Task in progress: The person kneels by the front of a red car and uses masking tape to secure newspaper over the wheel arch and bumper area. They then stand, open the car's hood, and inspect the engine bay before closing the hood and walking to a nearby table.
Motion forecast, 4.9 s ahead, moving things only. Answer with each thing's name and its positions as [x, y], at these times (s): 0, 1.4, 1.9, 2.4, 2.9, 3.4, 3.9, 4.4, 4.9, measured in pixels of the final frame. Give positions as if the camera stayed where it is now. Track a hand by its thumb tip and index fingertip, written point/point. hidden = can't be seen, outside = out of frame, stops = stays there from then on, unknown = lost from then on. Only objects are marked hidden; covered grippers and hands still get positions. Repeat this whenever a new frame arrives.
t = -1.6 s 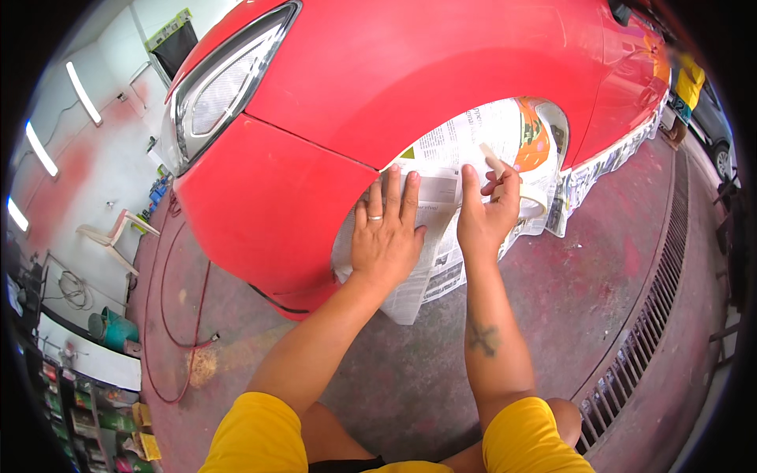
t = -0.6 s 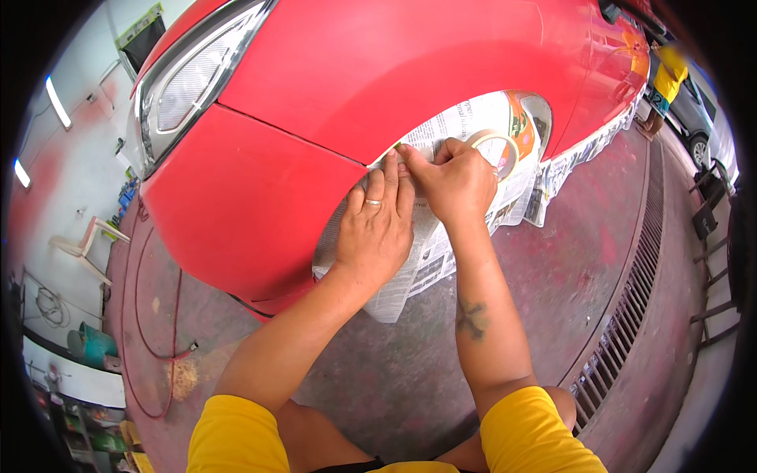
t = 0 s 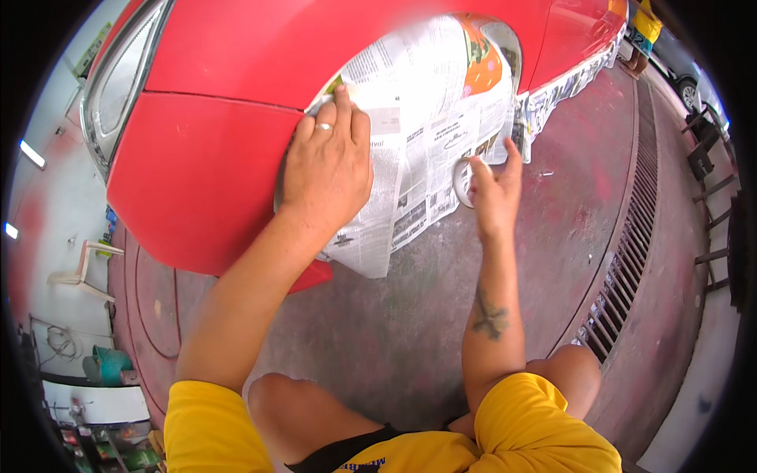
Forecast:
roll of masking tape: [468, 182] [476, 134] [464, 136] [442, 136] [472, 145] [496, 163] [495, 165] [519, 169] [475, 169]
newspaper sheet with portrait photo: [355, 213] [413, 197] stops
left hand: [362, 161]/[351, 107] [454, 153]/[462, 109] [453, 117]/[452, 105] [428, 102]/[415, 104] [429, 121]/[413, 123] [420, 152]/[411, 143] [480, 163]/[466, 145] [403, 143]/[406, 113] [385, 129]/[416, 94]
right hand: [476, 156]/[502, 143] [459, 165]/[506, 81] [449, 173]/[490, 83] [438, 171]/[479, 86] [469, 133]/[475, 110] [543, 147]/[532, 122] [528, 152]/[528, 127] [531, 147]/[528, 137] [409, 155]/[411, 156]

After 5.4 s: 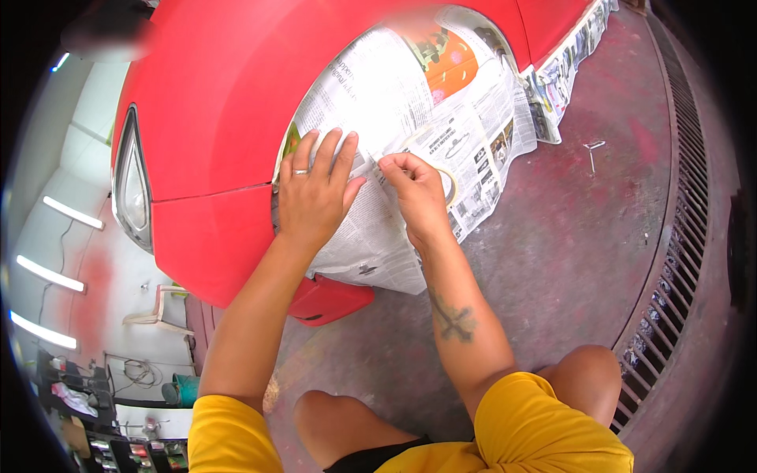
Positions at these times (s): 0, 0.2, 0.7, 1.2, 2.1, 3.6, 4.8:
roll of masking tape: [438, 186] [426, 187] [424, 182] [432, 190] [413, 175] [383, 197] [386, 224]
newspaper sheet with portrait photo: [358, 227] [353, 228] [355, 226] [357, 225] [334, 254] stops
right hand: [382, 160]/[378, 166] [374, 157]/[368, 165] [371, 152]/[367, 160] [367, 159]/[382, 182] [412, 218]/[432, 119] [403, 230]/[390, 136] [407, 254]/[368, 174]

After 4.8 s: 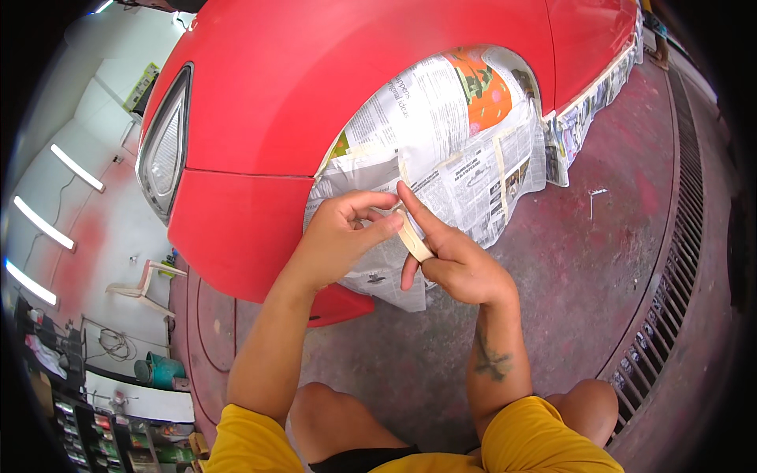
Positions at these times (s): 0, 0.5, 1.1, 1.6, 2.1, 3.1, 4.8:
roll of masking tape: [414, 236] [427, 224] [415, 213] [484, 200] [500, 200] [494, 199] [473, 164]
left hand: [388, 208]/[393, 200] [376, 204]/[370, 197] [391, 199]/[360, 194] [177, 249]/[168, 199] [243, 260]/[264, 261] [333, 256]/[345, 257] [400, 298]/[394, 299]
right hand: [429, 267]/[405, 188] [427, 238]/[430, 163] [420, 206]/[436, 154] [512, 179]/[521, 160] [534, 184]/[531, 172] [411, 178]/[435, 153] [468, 186]/[470, 168]

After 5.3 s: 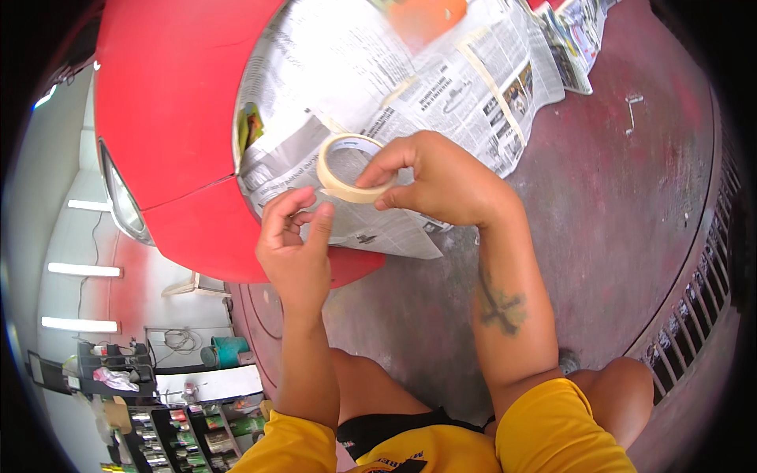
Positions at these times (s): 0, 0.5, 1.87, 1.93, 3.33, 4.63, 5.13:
roll of masking tape: [356, 168] [336, 218] [461, 199] [458, 197] [448, 204] [328, 176] [324, 184]
newspaper sheet with portrait photo: [313, 180] [313, 180] [330, 168] [330, 166] [324, 176] [318, 216] [318, 216]
left hand: [325, 204]/[305, 185] [298, 223]/[295, 218] [380, 212]/[375, 211] [384, 205]/[381, 202] [376, 161]/[380, 151] [335, 205]/[308, 175] [305, 197]/[295, 185]
right hand: [385, 206]/[369, 188] [326, 227]/[332, 220] [404, 200]/[410, 200] [403, 198]/[410, 198] [395, 185]/[410, 207] [343, 205]/[332, 115] [344, 219]/[300, 129]

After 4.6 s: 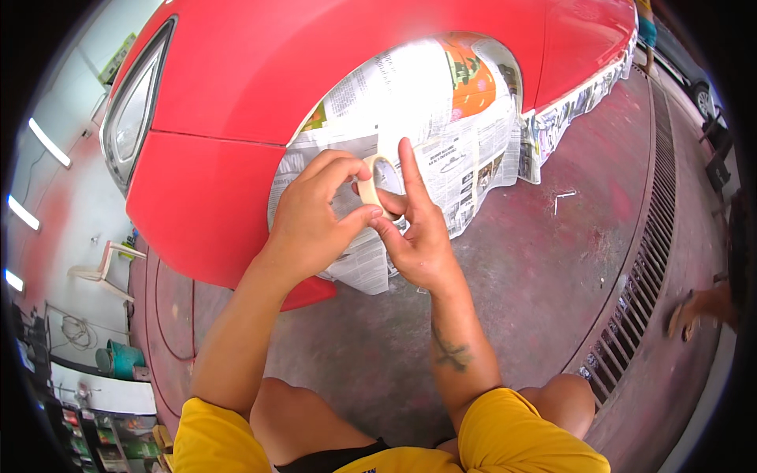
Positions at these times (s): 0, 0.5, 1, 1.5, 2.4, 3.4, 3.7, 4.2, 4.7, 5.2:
roll of masking tape: [378, 187] [380, 191] [377, 198] [451, 194] [419, 299] [389, 283] [402, 290] [401, 269] stops
newspaper sheet with portrait photo: [337, 219] [337, 219] [337, 219] [337, 219] [316, 202] [306, 199] [314, 199] stops
left hand: [374, 213]/[363, 178] [354, 196]/[347, 183] [345, 209]/[337, 206] [371, 204]/[355, 207] [356, 286]/[362, 275] [365, 288]/[365, 278] [371, 282]/[370, 266] [372, 284]/[372, 266] [371, 290]/[371, 267] [369, 293]/[375, 262]
right hand: [373, 217]/[407, 141] [379, 227]/[394, 138] [372, 235]/[381, 163] [441, 189]/[449, 173] [397, 283]/[421, 275] [374, 266]/[397, 272] [408, 266]/[406, 270] [379, 263]/[380, 270] [380, 262]/[384, 270] [382, 262]/[394, 273]

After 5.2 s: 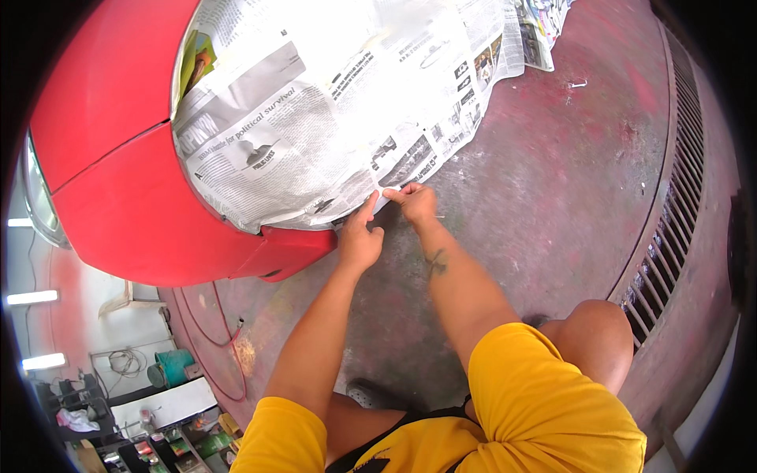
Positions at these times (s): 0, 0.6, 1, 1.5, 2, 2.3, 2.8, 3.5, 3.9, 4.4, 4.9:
roll of masking tape: [409, 198] [408, 205] [417, 222] [443, 257] [541, 419] hidden outside [644, 461] outside hidden outside
newspaper sheet with portrait photo: [274, 148] [270, 181] [270, 181] [270, 181] [270, 181] [270, 181] [270, 181] [270, 181] [270, 181] hidden hidden
left hand: [376, 232]/[374, 194] [347, 314]/[355, 296] [327, 332]/[329, 308] [350, 350]/[353, 328] outside [156, 437]/[156, 423] outside/[219, 458] outside [235, 448]/[241, 443] [152, 341]/[156, 341] unknown
right hand: [384, 191]/[401, 201] [380, 187]/[389, 183] [388, 199]/[410, 190] [421, 272]/[431, 260] [411, 440]/[447, 398] outside outside/[545, 467] outside/[590, 454] outside outside outside

